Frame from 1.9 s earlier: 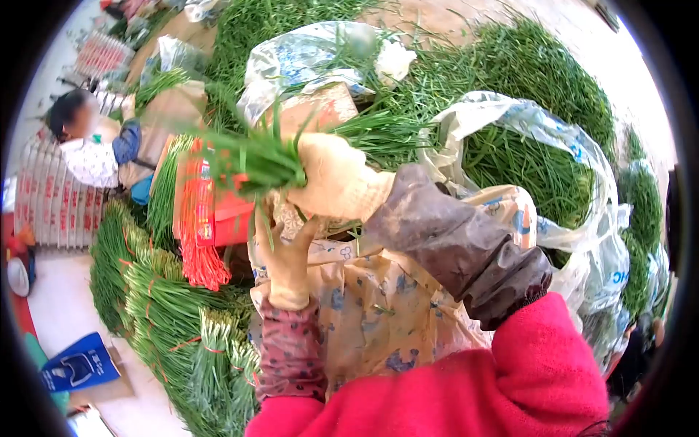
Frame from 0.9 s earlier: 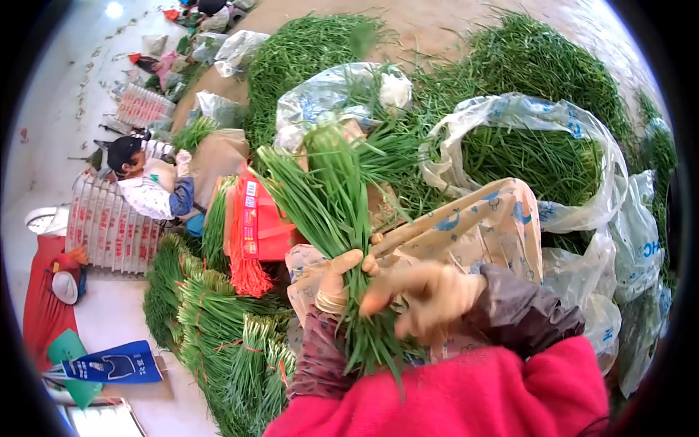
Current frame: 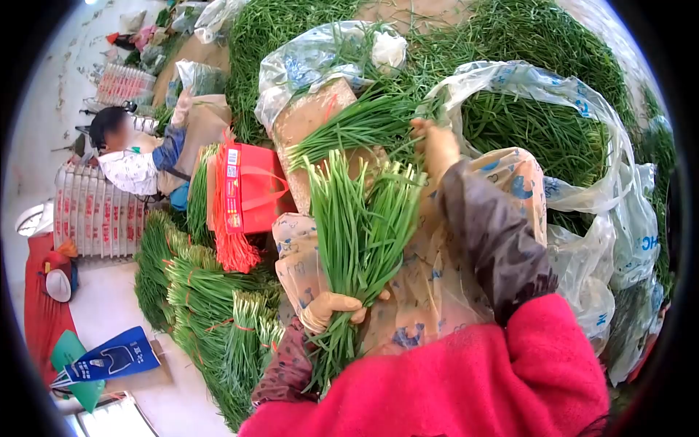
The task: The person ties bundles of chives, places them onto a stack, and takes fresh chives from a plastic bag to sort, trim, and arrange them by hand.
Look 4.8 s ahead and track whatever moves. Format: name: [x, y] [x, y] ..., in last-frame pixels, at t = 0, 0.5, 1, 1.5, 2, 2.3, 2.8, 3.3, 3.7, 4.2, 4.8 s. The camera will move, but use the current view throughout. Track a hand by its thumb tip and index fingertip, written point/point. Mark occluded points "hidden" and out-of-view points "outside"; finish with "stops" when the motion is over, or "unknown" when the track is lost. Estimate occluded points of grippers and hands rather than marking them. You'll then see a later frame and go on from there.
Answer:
large bunch of green chives: [354, 249] [335, 257] [346, 279] [339, 263] [350, 268] [348, 270] [343, 272] [337, 270] [341, 271] [327, 261] [338, 269]
left hand: [356, 305]/[377, 283] [353, 308]/[359, 288] [345, 330]/[347, 291] [312, 303]/[325, 258] [309, 301]/[335, 272] [311, 302]/[337, 278] [310, 296]/[334, 268] [309, 298]/[318, 265] [310, 299]/[310, 265] [311, 299]/[301, 265] [313, 297]/[303, 268]
right hand: [427, 123]/[416, 124] [359, 241]/[360, 188] [415, 151]/[410, 153] [377, 227]/[369, 213] [401, 200]/[414, 192] [385, 187]/[389, 192] [369, 244]/[376, 231] [360, 267]/[361, 247] [363, 264]/[373, 254] [335, 280]/[341, 264] [422, 162]/[419, 178]

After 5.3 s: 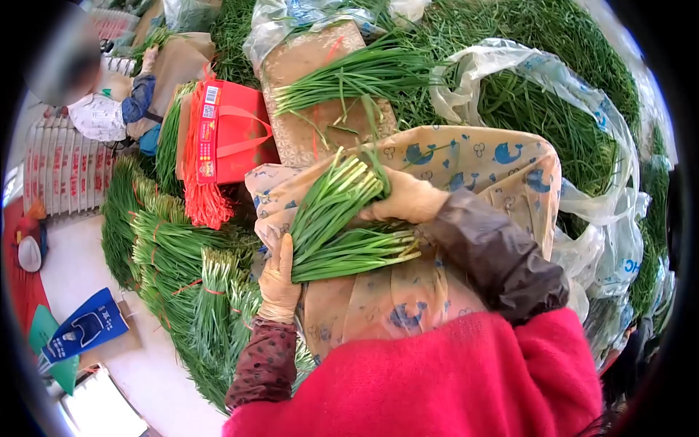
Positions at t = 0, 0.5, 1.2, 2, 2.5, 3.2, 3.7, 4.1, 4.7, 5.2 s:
large bunch of green chives: [330, 229] [337, 229] [316, 201] [307, 211] [325, 210] [302, 208] [312, 206] [299, 202] [292, 197] [290, 198]
left hand: [299, 264]/[287, 234] [297, 261]/[288, 230] [290, 259]/[286, 223] [289, 278]/[308, 236] [291, 270]/[308, 247] [291, 266]/[304, 249] [287, 263]/[306, 247] [285, 260]/[304, 248] [287, 254]/[305, 242] [289, 248]/[306, 236]
right hand: [369, 208]/[371, 170] [387, 156]/[387, 157] [396, 173]/[374, 118] [345, 120]/[351, 84] [320, 92]/[327, 82] [333, 154]/[328, 169] [397, 167]/[385, 126] [378, 101]/[378, 100] [352, 223]/[344, 200] [375, 165]/[373, 165]

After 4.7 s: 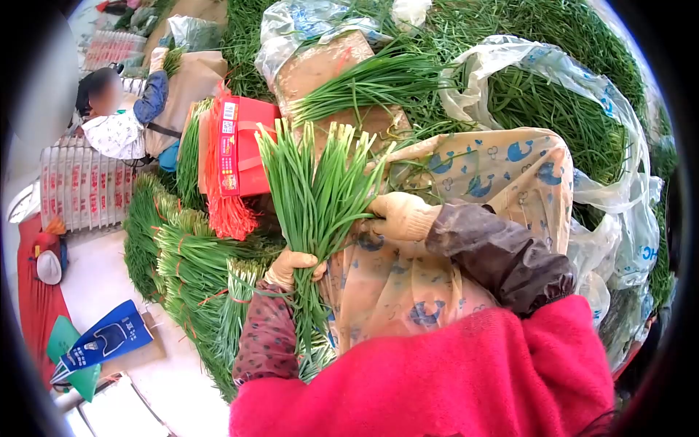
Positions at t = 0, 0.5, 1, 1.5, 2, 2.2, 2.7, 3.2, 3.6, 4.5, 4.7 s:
large bunch of green chives: [315, 205] [313, 206] [311, 200] [309, 212] [331, 203] [334, 206] [317, 203] [320, 207] [311, 197] [408, 246] [416, 251]
left hand: [312, 260]/[329, 247] [313, 254]/[329, 242] [319, 255]/[328, 236] [314, 260]/[327, 240] [323, 266]/[331, 250] [323, 270]/[332, 256] [322, 266]/[327, 249] [323, 269]/[329, 252] [330, 264]/[326, 244] [349, 276]/[370, 205] [383, 263]/[408, 255]
right hand: [373, 227]/[365, 205] [392, 170]/[390, 170] [330, 222]/[308, 214] [314, 186]/[303, 174] [427, 59]/[409, 57] [485, 48]/[474, 43] [407, 121]/[409, 101] [400, 102]/[393, 94] [397, 142]/[381, 152] [425, 135]/[366, 170] [435, 140]/[424, 146]

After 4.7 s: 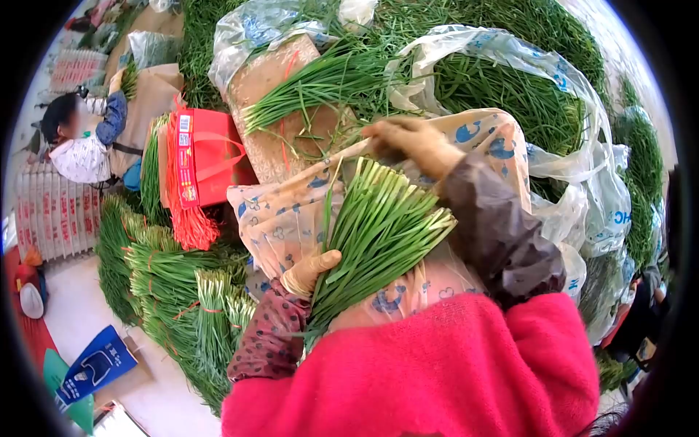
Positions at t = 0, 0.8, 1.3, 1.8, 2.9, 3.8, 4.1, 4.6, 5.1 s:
large bunch of green chives: [369, 238] [366, 239] [368, 232] [375, 241] [350, 234] [351, 235] [341, 230] [350, 240] [361, 226]
left hand: [336, 252]/[363, 243] [325, 268]/[360, 242] [356, 294]/[368, 238] [361, 299]/[376, 247] [349, 291]/[335, 229] [348, 290]/[338, 235] [340, 292]/[334, 237] [364, 295]/[351, 242] [371, 272]/[364, 231]
right hand: [376, 129]/[367, 137] [441, 37]/[432, 9] [357, 283]/[339, 281] outside [396, 177]/[380, 124] [421, 92]/[412, 49] [415, 224]/[395, 154] [343, 199]/[330, 166] [347, 163]/[346, 155]

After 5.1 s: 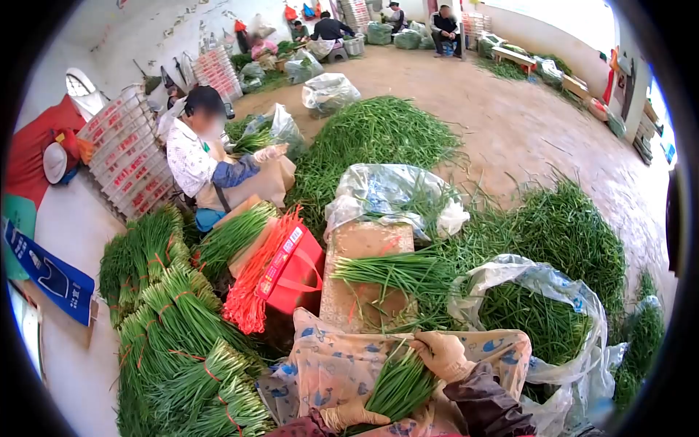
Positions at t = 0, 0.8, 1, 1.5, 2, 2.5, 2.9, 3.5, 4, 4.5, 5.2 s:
large bunch of green chives: [400, 385] [402, 396] [398, 397] [506, 220] [392, 377] [371, 382] [360, 336] [470, 304] [487, 247] [474, 244] [385, 237]
left hand: [388, 417]/[390, 390] [387, 429]/[397, 409] [388, 426]/[400, 402] [372, 418]/[387, 393] [364, 386]/[398, 324] [358, 379]/[374, 359] [371, 330]/[372, 314] [423, 295]/[392, 288] [453, 323]/[462, 312] [416, 261]/[415, 255] [382, 286]/[376, 283]
right hand: [418, 341]/[418, 336] [425, 377]/[409, 352] [410, 363]/[409, 355] [569, 171]/[571, 148] [352, 331]/[337, 306] [390, 280]/[388, 269] [372, 372]/[389, 321] [459, 313]/[460, 298] [474, 264]/[481, 241] [465, 269]/[471, 236] [410, 246]/[392, 221]

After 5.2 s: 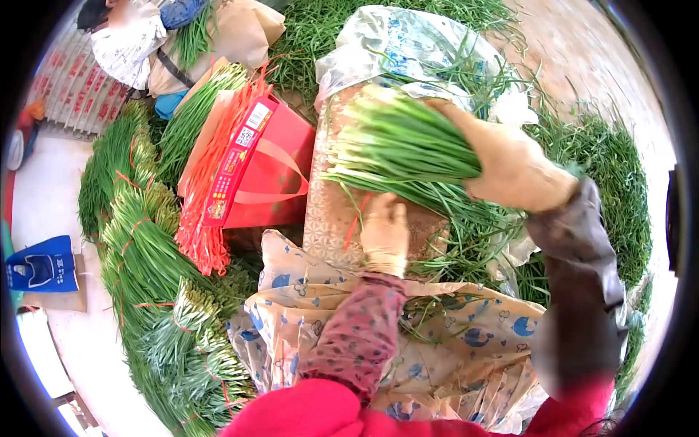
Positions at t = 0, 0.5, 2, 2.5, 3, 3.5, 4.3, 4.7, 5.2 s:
large bunch of green chives: [426, 142] [407, 163] [455, 171] [436, 172] [437, 169] [468, 172] [485, 197] stops
large clear plastic bag of chives: [530, 273] [530, 273] [530, 273] [530, 273] [530, 273] [530, 273] [530, 273] [530, 273] [577, 302]
left hand: [401, 205]/[391, 197] [358, 217]/[352, 215] [390, 191]/[398, 124] [388, 204]/[404, 130] [389, 202]/[395, 130] [382, 194]/[384, 130] [381, 203]/[411, 128] [540, 265]/[572, 258] [529, 236]/[559, 223]
right hand: [473, 174]/[444, 111] [396, 184]/[390, 133] [399, 192]/[392, 157] [477, 144]/[488, 136] [510, 164]/[514, 160] [414, 179]/[408, 144] [565, 304]/[570, 294] [490, 345]/[490, 336] [487, 349]/[487, 345]

